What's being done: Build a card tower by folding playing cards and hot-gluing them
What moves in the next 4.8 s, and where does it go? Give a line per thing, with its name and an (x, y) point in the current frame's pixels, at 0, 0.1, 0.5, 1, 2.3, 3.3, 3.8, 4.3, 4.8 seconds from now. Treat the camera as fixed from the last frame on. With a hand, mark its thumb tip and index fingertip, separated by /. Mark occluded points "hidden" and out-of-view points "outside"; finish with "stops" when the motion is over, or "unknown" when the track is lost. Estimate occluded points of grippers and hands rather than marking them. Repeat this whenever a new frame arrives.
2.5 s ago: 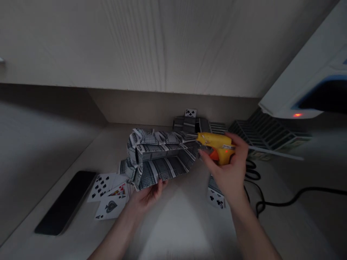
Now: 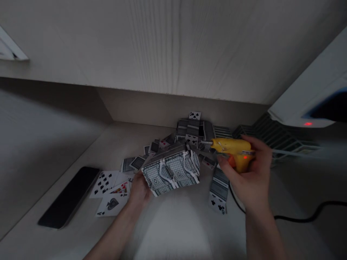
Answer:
box-shaped playing card structure: (171, 168) (170, 167) (169, 161) (160, 161) (158, 169) (160, 167) (159, 167) (158, 164) (156, 163)
yellow hot glue gun: (233, 150) (233, 150) (236, 150) (229, 154) (230, 158) (223, 159) (222, 159) (219, 159) (217, 160)
right hand: (219, 156)/(241, 138) (219, 157)/(241, 137) (224, 156)/(242, 138) (223, 161)/(231, 142) (217, 165)/(235, 142) (224, 169)/(215, 147) (227, 172)/(214, 148) (224, 170)/(209, 148) (225, 172)/(208, 151)

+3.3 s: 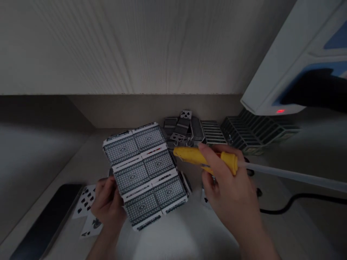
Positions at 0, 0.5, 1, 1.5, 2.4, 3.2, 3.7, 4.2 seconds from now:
box-shaped playing card structure: (146, 174) (145, 174) (143, 172) (141, 171) (140, 168) (139, 166) (140, 167) (144, 170)
yellow hot glue gun: (205, 158) (204, 159) (201, 159) (200, 160) (198, 161) (198, 163) (217, 150) (211, 173)
left hand: (122, 183)/(119, 177) (121, 182)/(118, 176) (119, 181)/(117, 176) (119, 179)/(117, 175) (118, 179)/(116, 174) (118, 178)/(116, 172) (118, 177)/(116, 172) (123, 176)/(120, 171)
right hand: (209, 168)/(195, 148) (212, 172)/(194, 149) (208, 169)/(189, 149) (210, 171)/(189, 153) (204, 170)/(188, 154) (208, 173)/(186, 155) (208, 159)/(214, 137) (211, 179)/(213, 163)

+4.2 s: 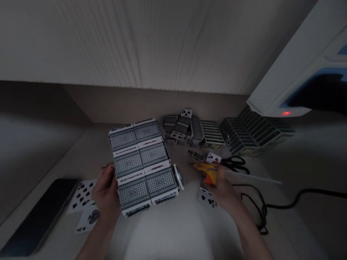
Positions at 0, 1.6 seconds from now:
box-shaped playing card structure: (143, 166) (140, 176)
left hand: (121, 171)/(119, 167) (119, 183)/(119, 194)
right hand: (208, 178)/(211, 163) (169, 172)/(169, 149)

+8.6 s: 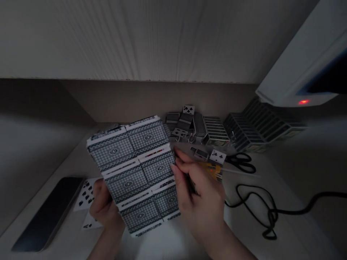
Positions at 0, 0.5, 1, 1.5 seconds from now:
right hand: (177, 169)/(171, 171) (177, 172)/(171, 177) (176, 171)/(169, 162) (185, 172)/(177, 160)

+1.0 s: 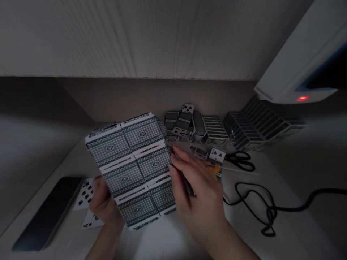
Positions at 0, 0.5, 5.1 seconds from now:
box-shaped playing card structure: (134, 170) (137, 170) (147, 176)
right hand: (175, 170)/(168, 161) (183, 170)/(176, 159) (183, 167)/(177, 153)

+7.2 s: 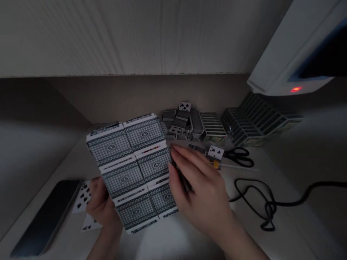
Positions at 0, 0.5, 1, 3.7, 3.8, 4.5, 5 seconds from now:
box-shaped playing card structure: (136, 172) (134, 175) (136, 172) hidden (146, 165) (154, 171) (152, 176)
right hand: (174, 167)/(166, 154) (168, 169)/(167, 162) (181, 164)/(174, 154) (194, 144)/(195, 156) (188, 147)/(187, 144) (167, 165)/(173, 141) (161, 168)/(176, 141)

